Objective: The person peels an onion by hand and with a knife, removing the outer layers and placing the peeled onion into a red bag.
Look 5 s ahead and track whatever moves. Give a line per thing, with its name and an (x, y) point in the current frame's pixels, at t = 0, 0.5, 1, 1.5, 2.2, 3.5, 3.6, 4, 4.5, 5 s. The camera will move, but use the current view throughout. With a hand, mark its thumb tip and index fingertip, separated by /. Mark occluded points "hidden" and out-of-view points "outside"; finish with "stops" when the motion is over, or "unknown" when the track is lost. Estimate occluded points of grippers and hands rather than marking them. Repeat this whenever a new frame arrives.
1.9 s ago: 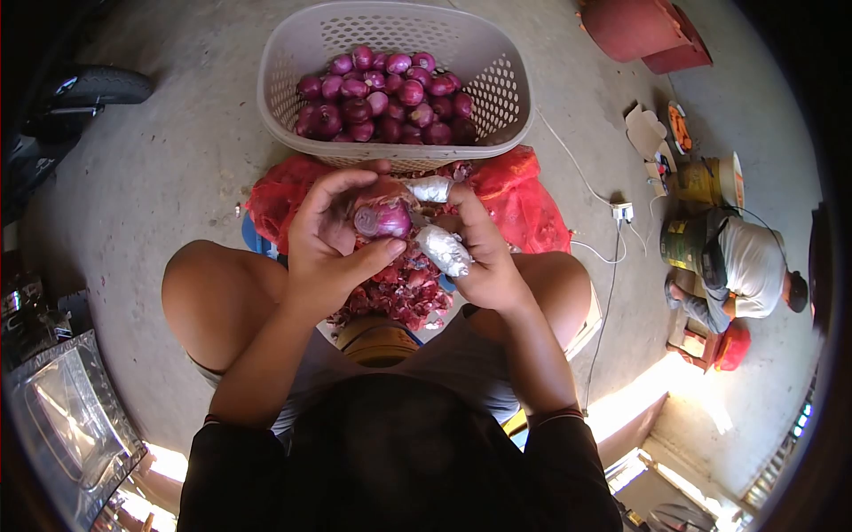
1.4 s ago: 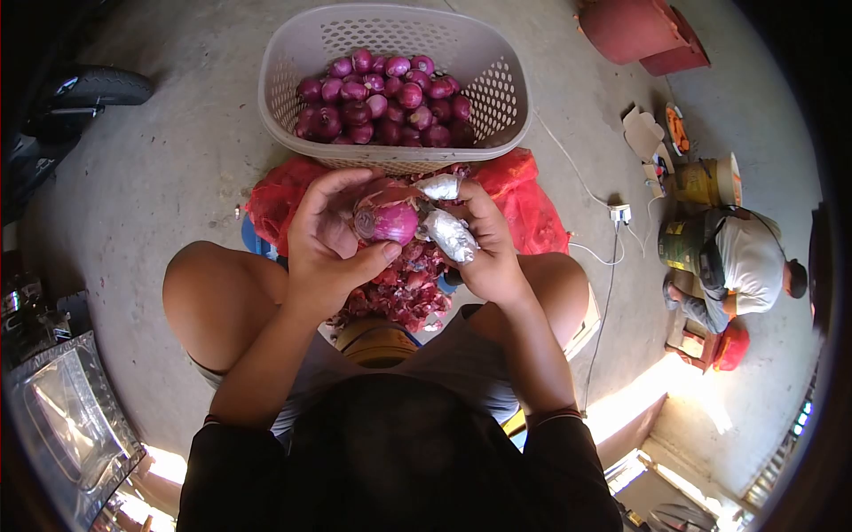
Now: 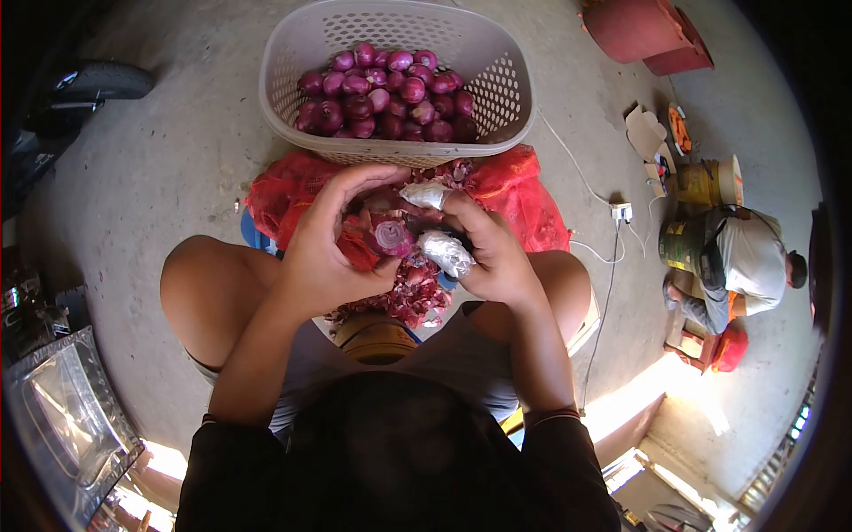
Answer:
purple onion: (387, 229) (391, 228) (395, 230) (401, 206) (377, 201) (380, 191) (370, 193) (378, 194) (374, 190) (366, 190)
left hand: (400, 259)/(392, 168) (394, 259)/(372, 166) (391, 262)/(375, 170) (407, 236)/(381, 171) (403, 228)/(366, 174) (371, 194)/(369, 160) (385, 200)/(368, 161) (390, 205)/(368, 163) (383, 208)/(362, 156) (356, 184)/(357, 170)
right hand: (440, 254)/(426, 199) (448, 258)/(436, 196) (448, 241)/(438, 187) (447, 221)/(445, 177) (423, 246)/(435, 176) (448, 210)/(458, 170) (451, 211)/(461, 171) (466, 208)/(478, 167) (483, 222)/(489, 181) (440, 251)/(450, 186)

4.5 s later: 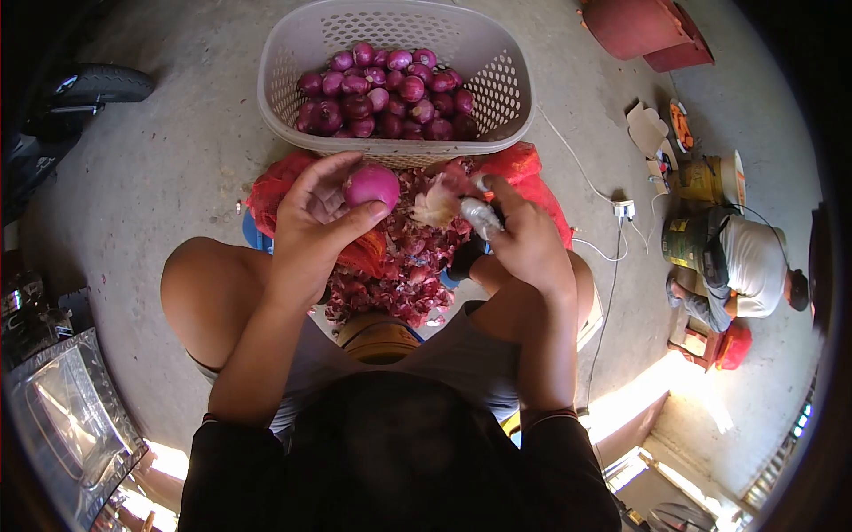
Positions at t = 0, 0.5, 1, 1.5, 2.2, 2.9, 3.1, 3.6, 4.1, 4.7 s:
purple onion: (371, 189) (364, 189) (379, 208) (372, 207) (380, 205) (383, 207) (367, 195) (387, 211) (388, 217) (387, 225)
blue-handled knife: hidden (431, 233) (433, 240) (434, 230) (419, 214) (456, 233) (466, 238) (428, 220) stops
left hand: (380, 207)/(358, 155) (352, 183)/(354, 169) (391, 222)/(365, 186) (378, 198)/(364, 183) (349, 177)/(391, 182) (344, 178)/(386, 186) (331, 174)/(361, 174) (351, 180)/(401, 188) (348, 180)/(402, 195) (353, 187)/(401, 207)
right hand: (482, 219)/(488, 178) (439, 250)/(448, 184) (432, 260)/(434, 197) (435, 246)/(451, 204) (428, 242)/(432, 180) (453, 238)/(460, 171) (460, 250)/(477, 194) (431, 251)/(433, 180) (423, 250)/(416, 192) (426, 251)/(416, 201)

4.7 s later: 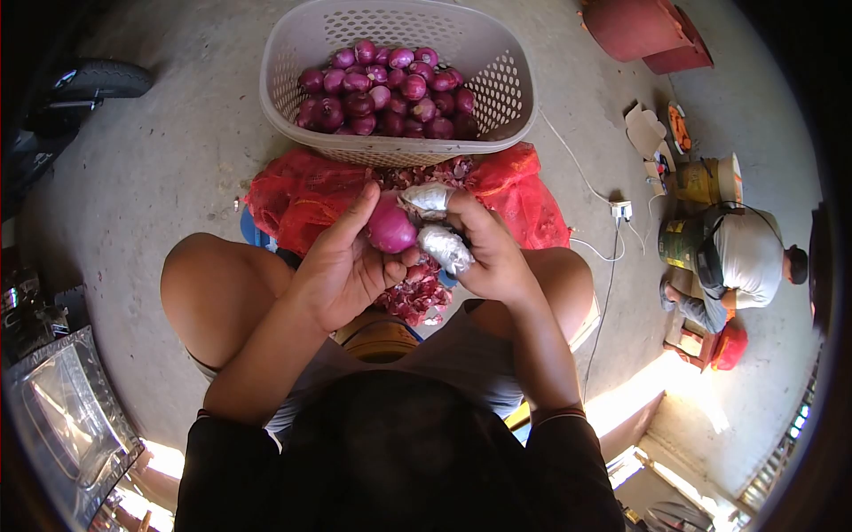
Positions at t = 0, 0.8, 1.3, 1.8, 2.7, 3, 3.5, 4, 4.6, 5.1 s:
purple onion: (391, 223) (378, 193) (375, 191) (386, 102) (421, 120) stops
blue-handled knife: (429, 221) (453, 226) (455, 220) (451, 228) (458, 218) (452, 223) (449, 225) (450, 226) (452, 227) (472, 204)
red mesh bag: (296, 196) (296, 196) (296, 196) (296, 196) (315, 203) (317, 204) (314, 204) (314, 205) (315, 208) (340, 218)
left hand: (360, 184)/(408, 205) (394, 207)/(371, 165) (399, 215)/(367, 157) (363, 116)/(345, 103) (333, 212)/(326, 204) (342, 218)/(339, 208) (321, 208)/(318, 207) (329, 214)/(322, 202) (334, 237)/(326, 222) (370, 203)/(368, 190)
right hand: (432, 249)/(423, 200) (451, 237)/(468, 184) (451, 236)/(468, 189) (449, 244)/(459, 201) (457, 238)/(459, 204) (452, 242)/(453, 209) (453, 245)/(454, 207) (453, 245)/(454, 207) (454, 247)/(458, 208) (477, 224)/(473, 190)

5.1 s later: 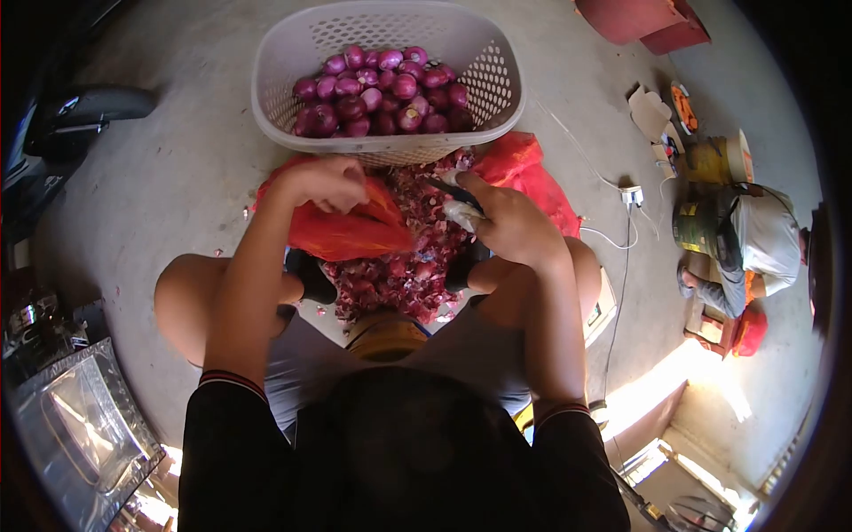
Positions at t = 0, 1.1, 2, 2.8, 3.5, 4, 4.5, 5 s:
red onion with dry skin: hidden (394, 200) (392, 210) (400, 203) (389, 196) (379, 187) (372, 173) (367, 160)
blue-handled knife: (455, 193) (427, 196) (426, 194) (439, 193) (435, 184) (443, 186) (450, 188) (456, 199)
red mesh bag: (333, 217) (272, 200) stops
left hand: (362, 201)/(361, 189) (377, 179)/(397, 161) (375, 170)/(409, 159) (369, 178)/(414, 175) (363, 174)/(406, 165) (402, 206)/(395, 151) (396, 200)/(376, 138) (376, 174)/(359, 133)
right hand: (462, 212)/(457, 179) (431, 226)/(429, 174) (427, 221)/(419, 184) (438, 223)/(432, 168) (435, 211)/(429, 173) (455, 221)/(461, 176) (457, 207)/(466, 167) (458, 218)/(450, 184)

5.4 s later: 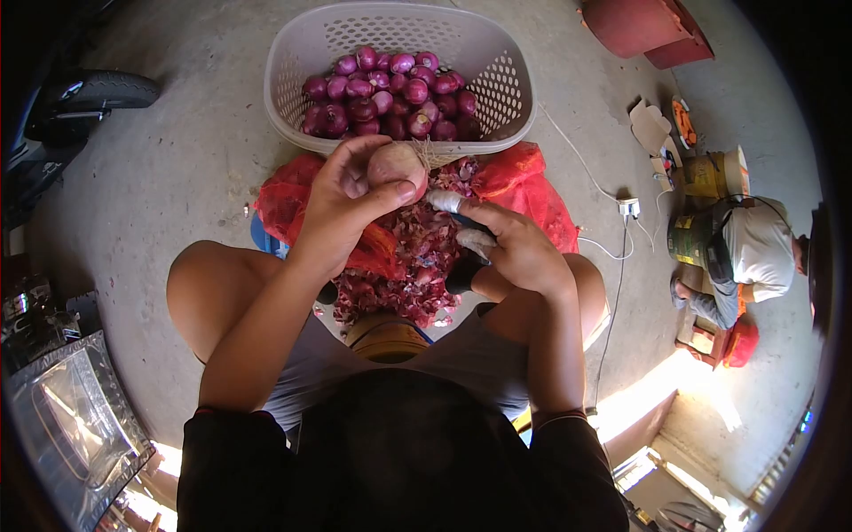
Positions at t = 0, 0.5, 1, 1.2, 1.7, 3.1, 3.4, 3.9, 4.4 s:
red onion with dry skin: (397, 172) (417, 184) (418, 189) (418, 194) (419, 198) (413, 192) (411, 196) (427, 204) (406, 176)
blue-handled knife: (469, 221) (453, 198) (451, 199) (451, 202) (459, 195) (450, 213) (451, 212) (473, 197) (482, 225)
left hand: (409, 187)/(390, 141) (412, 189)/(414, 146) (409, 193)/(413, 152) (408, 194)/(419, 159) (407, 197)/(419, 164) (374, 161)/(419, 155) (382, 168)/(423, 160) (388, 172)/(435, 170) (383, 168)/(398, 139)
right hand: (463, 238)/(450, 200) (455, 219)/(462, 165) (449, 228)/(453, 180) (448, 230)/(452, 181) (452, 222)/(453, 183) (453, 240)/(456, 183) (452, 239)/(453, 199) (465, 224)/(462, 179) (481, 241)/(479, 188)

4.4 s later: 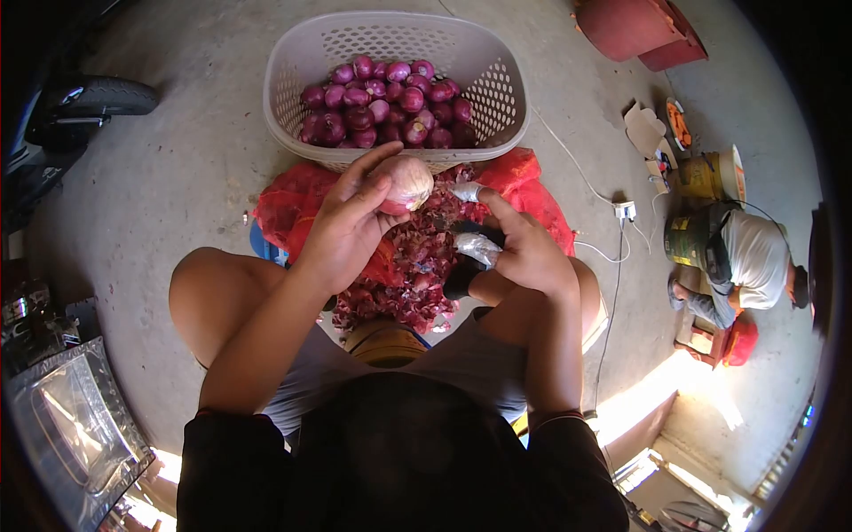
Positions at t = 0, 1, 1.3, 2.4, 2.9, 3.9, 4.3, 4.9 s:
red onion with dry skin: (402, 184) (395, 183) (387, 186) (389, 181) (382, 176) (370, 174) stops
blue-handled knife: (477, 230) (481, 231) (482, 224) (446, 205) (437, 208) (405, 214) (400, 216) (406, 220)
left hand: (381, 176)/(395, 148) (416, 214)/(393, 151) (400, 195)/(388, 154) (410, 208)/(397, 155) (410, 202)/(387, 153) (358, 162)/(350, 163) (344, 163)/(367, 164) (334, 159)/(360, 163)
right hand: (477, 246)/(473, 194) (471, 252)/(451, 218) (475, 244)/(462, 192) (465, 255)/(448, 205) (455, 260)/(439, 205) (414, 260)/(412, 204) (417, 265)/(411, 205) (411, 257)/(418, 201)

